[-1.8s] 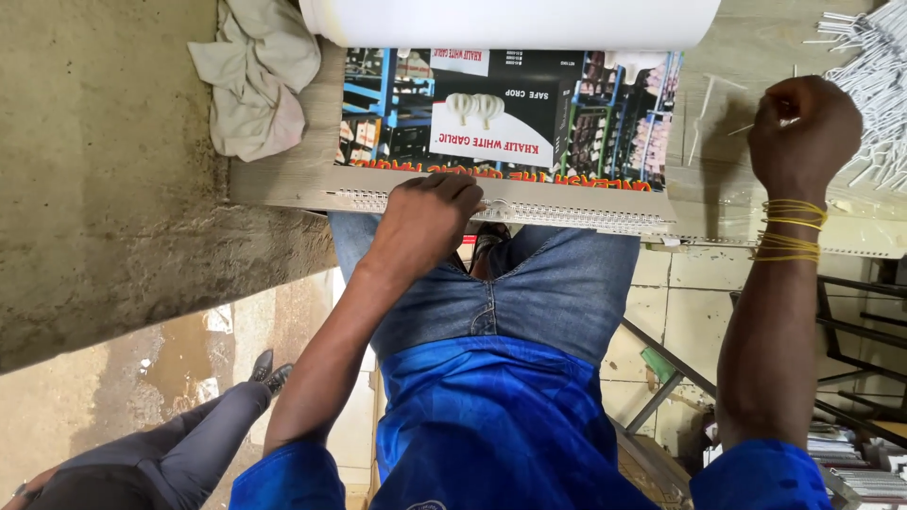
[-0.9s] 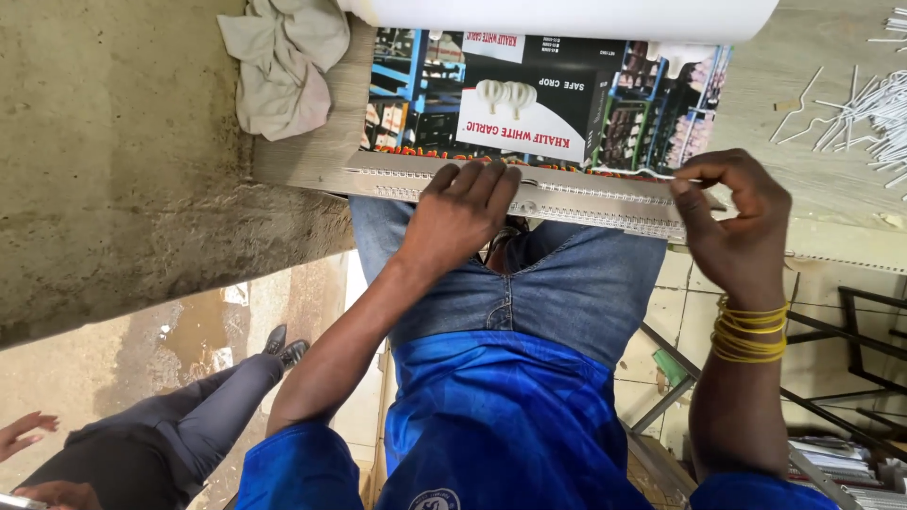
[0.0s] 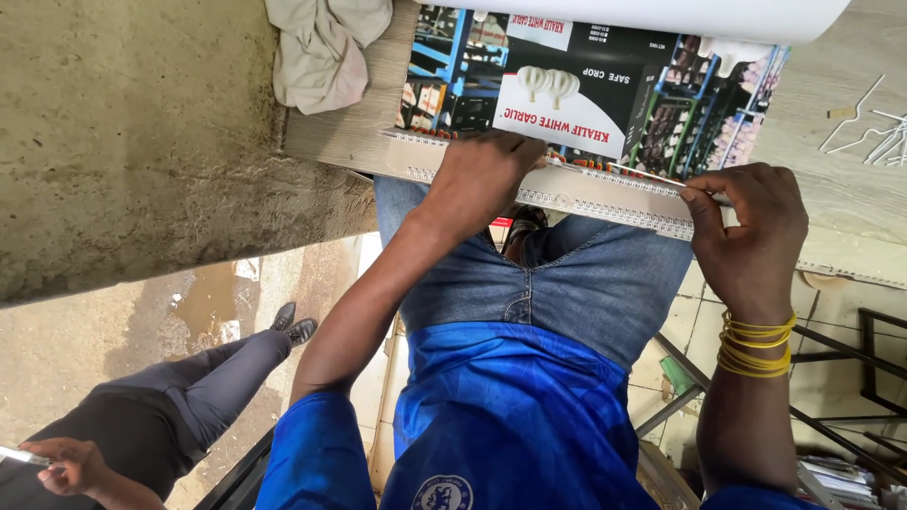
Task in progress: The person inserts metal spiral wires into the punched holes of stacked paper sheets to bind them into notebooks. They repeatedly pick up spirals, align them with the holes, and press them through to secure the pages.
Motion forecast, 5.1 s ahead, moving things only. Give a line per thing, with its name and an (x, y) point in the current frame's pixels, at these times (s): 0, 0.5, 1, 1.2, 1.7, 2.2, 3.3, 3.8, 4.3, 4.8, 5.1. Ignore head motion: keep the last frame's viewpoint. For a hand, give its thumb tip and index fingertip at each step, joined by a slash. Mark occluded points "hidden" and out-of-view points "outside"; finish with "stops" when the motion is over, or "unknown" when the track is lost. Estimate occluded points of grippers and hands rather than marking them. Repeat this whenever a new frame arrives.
white wire hanger: (666, 180) (642, 190) (598, 203) (589, 205) (575, 198) (548, 187) (578, 196) (587, 191) (584, 195) (592, 190) (595, 194)
left hand: (518, 167)/(528, 163) (523, 184)/(528, 188) (520, 187)/(525, 186) (519, 186)/(525, 186) (495, 172)/(501, 165) (491, 165)/(493, 170) (563, 181)/(563, 182) (558, 182)/(568, 179) (552, 186)/(565, 187) (568, 179)/(570, 188) (583, 182)/(586, 188)
right hand: (689, 187)/(689, 192) (669, 204)/(671, 208) (630, 210)/(627, 215) (621, 210)/(616, 215) (603, 204)/(602, 209) (572, 194)/(575, 196) (581, 185)/(587, 187) (584, 183)/(591, 187) (594, 182)/(597, 194) (596, 182)/(607, 186) (592, 183)/(607, 189)

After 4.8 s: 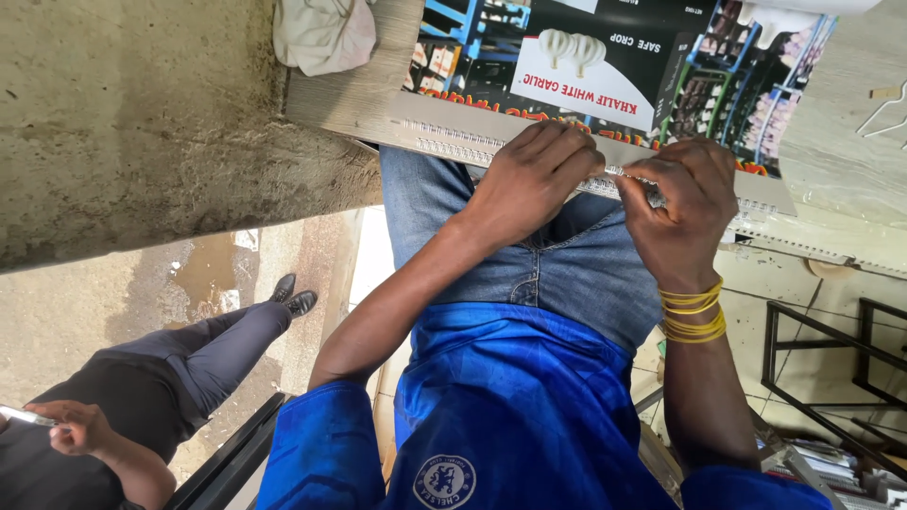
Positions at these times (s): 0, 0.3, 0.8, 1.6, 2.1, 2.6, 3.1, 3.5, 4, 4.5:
spiral-bound garlic calendar: (601, 91) (602, 87) (600, 86) (609, 85) (612, 63) (618, 51) (619, 55) (620, 58) (610, 69) (610, 70)
spiral-bound garlic calendar: hidden hidden hidden hidden (617, 171) (617, 171) (617, 171) (617, 171) (590, 159) (593, 157)
white wire hanger: (612, 170) (615, 174) (610, 166) (601, 154) (613, 135) (634, 52) (632, 56) (629, 46) (604, 126) (601, 124)
left hand: (590, 157)/(590, 167) (605, 160)/(607, 167) (599, 160)/(602, 174) (560, 145)/(593, 134) (545, 174)/(595, 140) (587, 127)/(632, 89) (561, 140)/(624, 101) (567, 119)/(612, 100) (538, 173)/(545, 159) (543, 152)/(552, 154)
right hand: (617, 161)/(628, 165) (613, 163)/(628, 169) (611, 164)/(631, 172) (620, 159)/(640, 165) (875, 100)/(867, 106) (878, 105)/(882, 122) (875, 107)/(887, 140) outside (660, 181)/(651, 177) (648, 185)/(662, 193)

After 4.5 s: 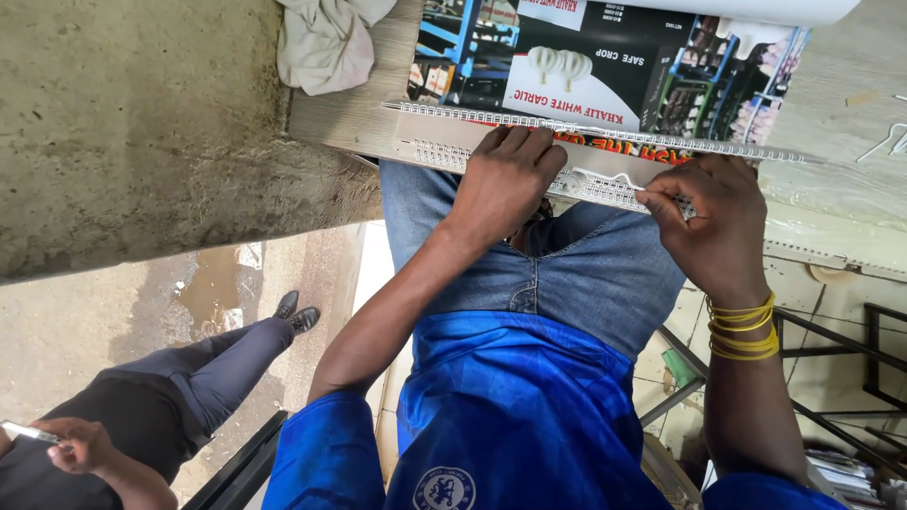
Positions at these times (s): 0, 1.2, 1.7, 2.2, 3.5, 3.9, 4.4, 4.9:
spiral-bound garlic calendar: (598, 81) (593, 84) (590, 88) (592, 82) (597, 82) (597, 78) (598, 65) (606, 57)
spiral-bound garlic calendar: (584, 162) (560, 165) (557, 163) (583, 161) (598, 160) (602, 157) (596, 134) (624, 107)
white wire hanger: (592, 132) (590, 139) (579, 133) (583, 138) (598, 135) (595, 124) (598, 110) (602, 95)
white wire hanger: (621, 177) (572, 178) (550, 167) (595, 179) (602, 179) (605, 175) (589, 144) (603, 106)
left hand: (538, 161)/(547, 162) (508, 147)/(509, 158) (508, 148)/(511, 159) (576, 168)/(571, 179) (586, 164)/(588, 172) (599, 163)/(588, 168) (600, 207)/(587, 186) (592, 161)/(602, 117)
right hand: (641, 190)/(655, 197) (583, 189)/(593, 194) (565, 171)/(569, 178) (593, 172)/(603, 174) (622, 162)/(614, 177) (622, 162)/(614, 173) (662, 137)/(677, 146) outside/(892, 156)

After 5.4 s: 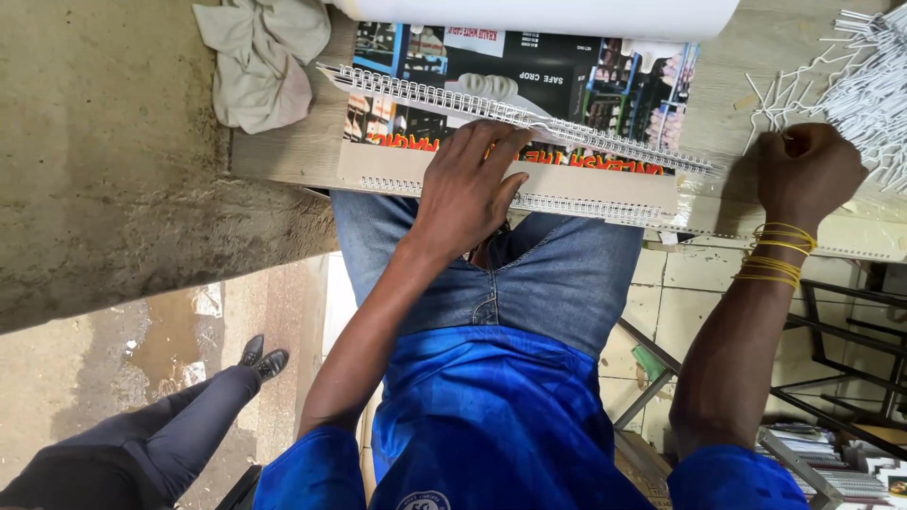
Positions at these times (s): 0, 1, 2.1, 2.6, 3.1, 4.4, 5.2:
spiral-bound garlic calendar: (522, 79) (531, 75) (524, 94) (521, 97) (515, 105) (517, 97) (522, 101)
spiral-bound garlic calendar: (536, 126) (535, 101) (530, 145) (529, 150) (526, 159) (528, 146) (530, 147)
spiral-bound garlic calendar: (539, 173) (539, 173) (516, 172) (510, 174) (497, 178) (498, 167) (522, 168)
white wire hanger: (530, 120) (549, 64) (521, 137) (521, 143) (519, 151) (521, 140) (522, 141)
white wire hanger: (533, 129) (551, 74) (522, 143) (522, 148) (520, 157) (522, 145) (524, 148)
white wire hanger: hidden hidden (572, 184) (557, 184) (548, 189) (520, 180) (539, 183)
left hand: (526, 171)/(531, 130) (484, 142)/(524, 104) (490, 178)/(494, 167) (482, 180)/(484, 185) (491, 176)/(488, 180) (481, 169)/(488, 173) (518, 176)/(523, 179)
right hand: (778, 142)/(774, 142) (772, 237)/(781, 238) (594, 185)/(587, 178) (579, 190)/(577, 191) (558, 193)/(563, 194) (523, 182)/(535, 177) (534, 181)/(541, 177)

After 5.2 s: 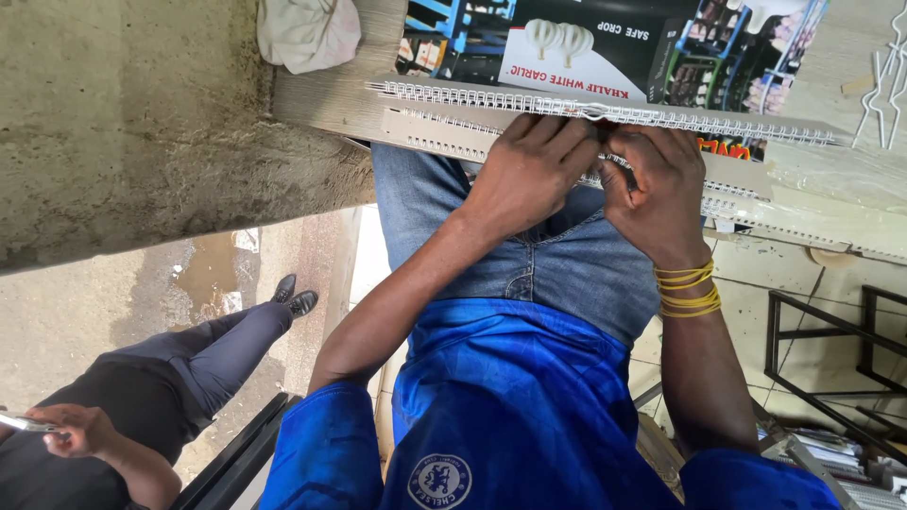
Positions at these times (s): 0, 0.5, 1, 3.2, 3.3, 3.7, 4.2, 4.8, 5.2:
spiral-bound garlic calendar: (602, 60) (601, 66) (596, 68) (607, 36) (608, 38) (622, 26) (605, 30) (596, 48) (594, 58)
spiral-bound garlic calendar: (602, 116) (603, 126) (598, 126) (612, 86) (614, 91) (626, 67) (602, 70) (597, 126) (596, 135)
spiral-bound garlic calendar: (598, 144) (595, 151) (589, 151) (614, 101) (613, 103) (625, 80) (600, 100) (594, 131) (594, 140)
spiral-bound garlic calendar: hidden hidden hidden (595, 148) (595, 148) (595, 148) (595, 148) (580, 151) (577, 159)
white wire hanger: (595, 108) (590, 117) (585, 118) (609, 74) (610, 75) (629, 47) (606, 83) (584, 118) (582, 128)
white wire hanger: (595, 116) (590, 126) (586, 127) (606, 85) (609, 80) (626, 59) (605, 92) (584, 125) (583, 136)
white wire hanger: (604, 157) (607, 159) (591, 166) (602, 94) (606, 89) (623, 68) hidden hidden hidden
white wire hanger: hidden hidden hidden hidden hidden hidden (646, 186) (619, 162) (612, 164)
left hand: (584, 149)/(588, 152) (583, 153)/(589, 157) (567, 154)/(571, 161) (557, 136)/(589, 108) (563, 132)/(597, 102) (565, 122)/(606, 78) (545, 174)/(574, 135) (543, 152)/(556, 144) (537, 152)/(546, 151)
right hand: (598, 155)/(608, 151) (603, 157)/(603, 149) (609, 157)/(609, 164) (889, 101)/(888, 101) outside (904, 117)/(890, 121) (663, 196)/(666, 185) (630, 169)/(635, 169) (624, 172)/(630, 172)

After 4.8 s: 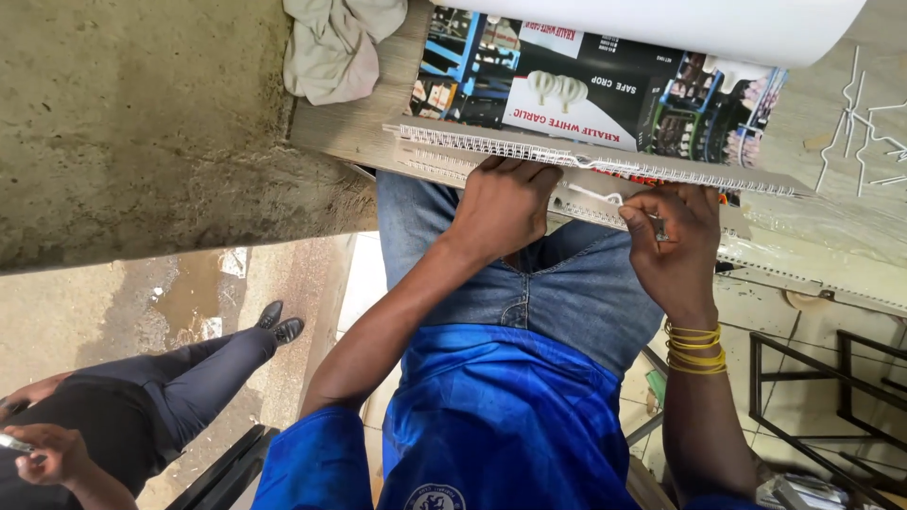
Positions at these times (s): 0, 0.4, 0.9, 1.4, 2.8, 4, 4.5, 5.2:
spiral-bound garlic calendar: (592, 166) (592, 174) (592, 177) (595, 181) (592, 159) (593, 155) (595, 158) (604, 125)
spiral-bound garlic calendar: (590, 170) (589, 178) (589, 182) (592, 185) (590, 165) (591, 160) (592, 163) (603, 133)
spiral-bound garlic calendar: (578, 187) (575, 194) (572, 196) (566, 193) (585, 185) (592, 183) (598, 180) (610, 142)
white wire hanger: (581, 159) (579, 167) (579, 171) (579, 171) (587, 153) (591, 147) (587, 153) (618, 116)
white wire hanger: (581, 164) (579, 174) (579, 176) (579, 179) (587, 160) (591, 154) (587, 158) (617, 128)
white wire hanger: hidden hidden hidden hidden (587, 164) (591, 159) (587, 162) (616, 137)
white wire hanger: (612, 198) (606, 201) (598, 208) (576, 206) (591, 208) (600, 199) (590, 189) (614, 146)
left hand: (544, 187)/(555, 181) (537, 187)/(546, 187) (547, 190)/(542, 190) (522, 185)/(529, 183) (585, 195)/(582, 198) (579, 179)/(577, 186) (610, 221)/(610, 221) (593, 174)/(605, 149)
right hand: (623, 205)/(627, 205) (617, 208)/(622, 208) (608, 217)/(613, 217) (583, 212)/(586, 213) (606, 184)/(601, 198) (603, 190)/(610, 201) (626, 186)/(618, 192) (819, 217)/(815, 196)

